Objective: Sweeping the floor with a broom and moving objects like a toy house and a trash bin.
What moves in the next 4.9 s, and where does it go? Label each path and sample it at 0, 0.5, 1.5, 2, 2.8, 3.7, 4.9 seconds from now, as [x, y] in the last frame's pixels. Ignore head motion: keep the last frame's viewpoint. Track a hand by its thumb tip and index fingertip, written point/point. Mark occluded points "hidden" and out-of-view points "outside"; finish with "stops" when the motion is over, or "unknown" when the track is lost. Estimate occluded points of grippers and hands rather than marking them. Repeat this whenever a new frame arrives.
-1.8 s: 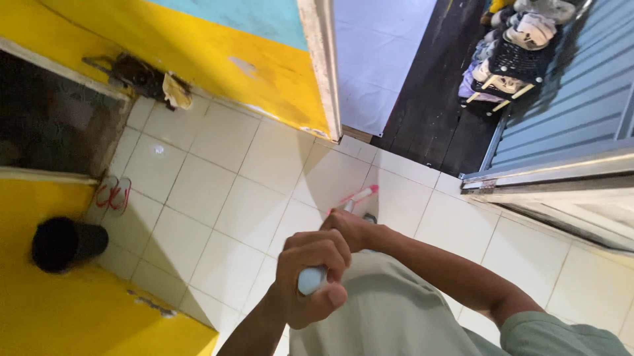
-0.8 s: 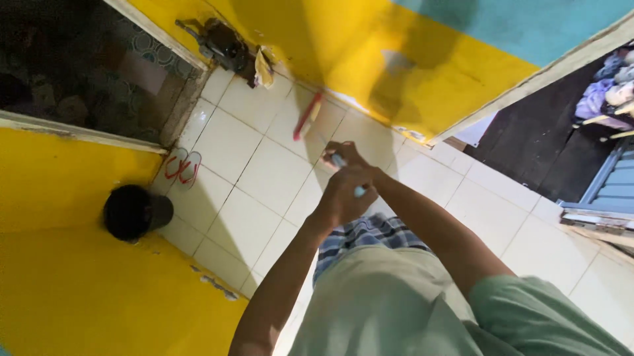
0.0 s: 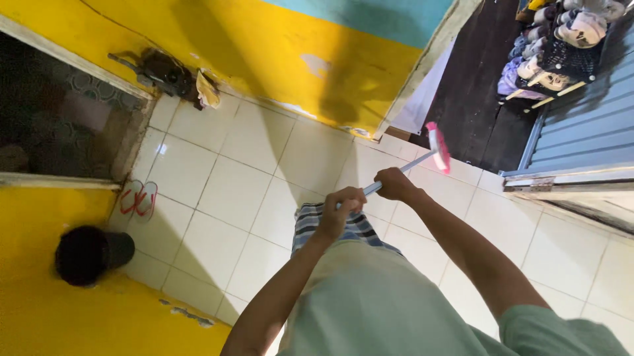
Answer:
pink-bristled broom with pale handle: [410, 165] [331, 223] [362, 251] [185, 351] [425, 249] outside [459, 250]
left hand: [356, 202]/[361, 207] [339, 290]/[331, 287] [306, 320]/[308, 329] outside [423, 323]/[416, 323] outside [455, 324]/[452, 320]
right hand: [380, 190]/[380, 187] [297, 248]/[307, 249] [336, 261]/[332, 253] [217, 335]/[213, 331] [397, 259]/[399, 259] outside [424, 266]/[428, 248]

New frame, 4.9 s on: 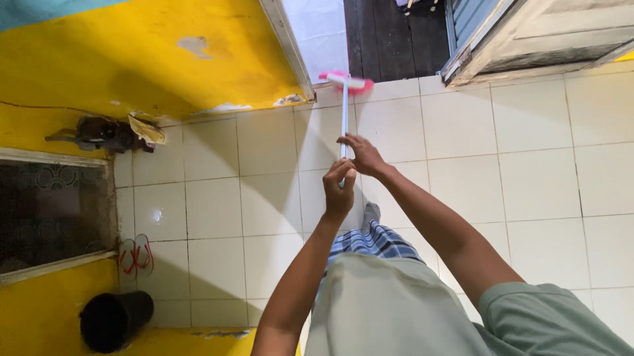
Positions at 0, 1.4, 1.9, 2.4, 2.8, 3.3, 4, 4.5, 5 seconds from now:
pink-bristled broom with pale handle: [345, 119] [365, 161] [525, 275] [548, 277] [498, 174] outside [559, 83] outside outside
left hand: [351, 171]/[352, 173] [377, 267]/[371, 263] outside/[483, 338] [586, 344]/[557, 342] [525, 270]/[511, 265] outside [630, 118]/[598, 130] outside outside
right hand: [344, 159]/[338, 141] [355, 193]/[362, 187] [428, 258]/[435, 254] [477, 265]/[481, 257] [473, 195]/[483, 200] [544, 207]/[543, 197] [495, 121]/[494, 116] [567, 129]/[571, 123] outside

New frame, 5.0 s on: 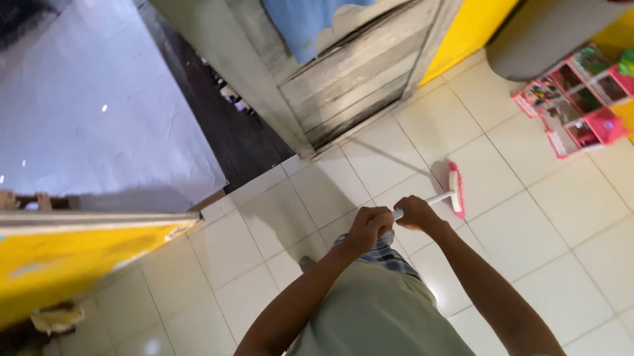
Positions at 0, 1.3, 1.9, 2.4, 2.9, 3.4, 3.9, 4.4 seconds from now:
pink-bristled broom with pale handle: [434, 200] [120, 175] [49, 103] outside outside outside outside outside
left hand: [386, 216]/[381, 229] [105, 214]/[106, 223] outside outside outside outside outside outside
right hand: [397, 220]/[394, 213] [159, 193]/[162, 189] [117, 150]/[125, 148] [49, 109]/[50, 108] outside outside outside outside

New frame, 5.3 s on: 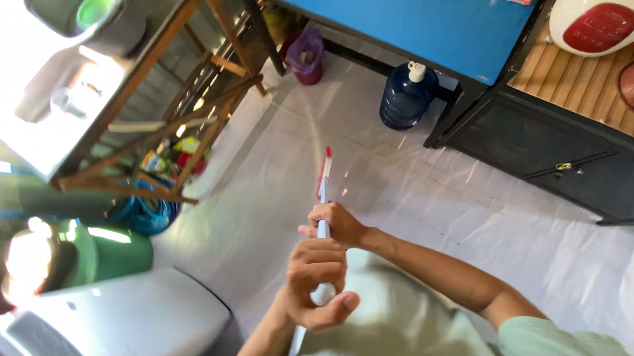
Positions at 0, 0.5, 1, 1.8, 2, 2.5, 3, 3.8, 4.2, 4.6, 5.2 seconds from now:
pink-bristled broom with pale handle: [324, 194] [301, 60] [331, 11] outside [237, 10] [276, 34] [290, 34] [295, 66] [311, 84] [304, 101] [290, 132]
left hand: [349, 297]/[326, 294] [296, 82]/[279, 89] [345, 33]/[343, 32] [232, 7]/[227, 10] [223, 19]/[220, 22] [251, 78]/[249, 76] [262, 66]/[258, 66] [256, 89]/[247, 111] [288, 138]/[288, 129] [280, 150]/[283, 144] [249, 192]/[252, 187]
right hand: [303, 228]/[325, 228] [287, 107]/[301, 112] [322, 48]/[330, 35] [242, 42]/[255, 46] [244, 50]/[251, 42] [268, 67]/[274, 64] [280, 71]/[287, 76] [278, 111]/[286, 112] [289, 125]/[297, 122] [289, 144]/[285, 136] [263, 179]/[258, 163]

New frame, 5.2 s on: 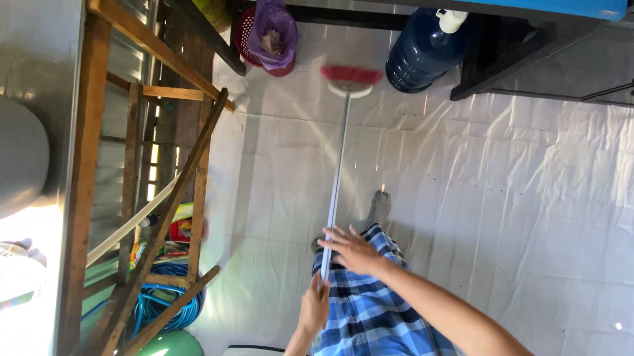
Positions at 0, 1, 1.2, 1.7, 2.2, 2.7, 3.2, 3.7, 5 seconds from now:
pink-bristled broom with pale handle: [338, 173] [362, 131] [394, 106] [400, 100] [345, 93] [232, 112] [198, 91] [218, 76] [255, 121]
left hand: [327, 281]/[321, 267] [364, 230]/[354, 205] [410, 205]/[418, 185] [472, 259]/[445, 260] [353, 180]/[373, 214] [245, 139]/[235, 150] [149, 18]/[151, 53] [196, 79]/[210, 59] [265, 139]/[261, 138]
right hand: [338, 257]/[321, 238] [342, 198]/[348, 191] [365, 157]/[375, 158] [363, 152]/[374, 158] [323, 150]/[343, 148] [252, 184]/[249, 170] [211, 111]/[198, 96] [244, 102]/[225, 97] [274, 94]/[275, 88]

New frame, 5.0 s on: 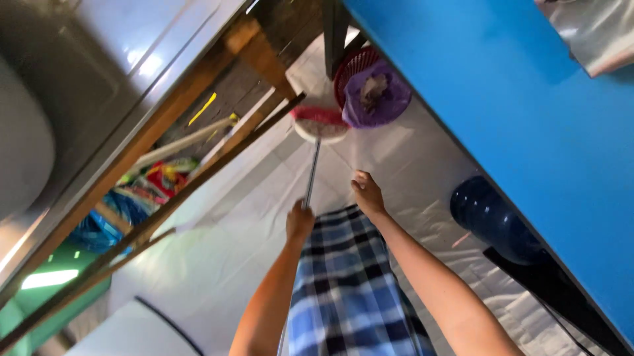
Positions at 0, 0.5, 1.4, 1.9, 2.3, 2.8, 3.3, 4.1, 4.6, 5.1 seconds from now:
pink-bristled broom with pale handle: [311, 178] [313, 174] [351, 128] [323, 177] [350, 127] [329, 184] [315, 171] [319, 171] [319, 193] [336, 257]
red trash basket with purple liner: [371, 91] [371, 91] [430, 158] [416, 167] [423, 167] [419, 152] [403, 133] [376, 87] stops
left hand: [307, 207]/[304, 198] [310, 197]/[310, 199] [333, 160]/[338, 136] [302, 219]/[303, 197] [334, 163]/[333, 146] [311, 225]/[311, 208] [307, 207]/[304, 190] [308, 210]/[306, 197] [324, 256]/[308, 224] unknown
right hand: [350, 181]/[356, 170] [359, 148]/[359, 146] [419, 190]/[426, 186] [409, 200]/[414, 195] [417, 200]/[421, 196] [413, 183]/[415, 181] [400, 162]/[405, 158] [372, 139]/[373, 145] [323, 253]/[321, 216] [307, 287]/[318, 283]

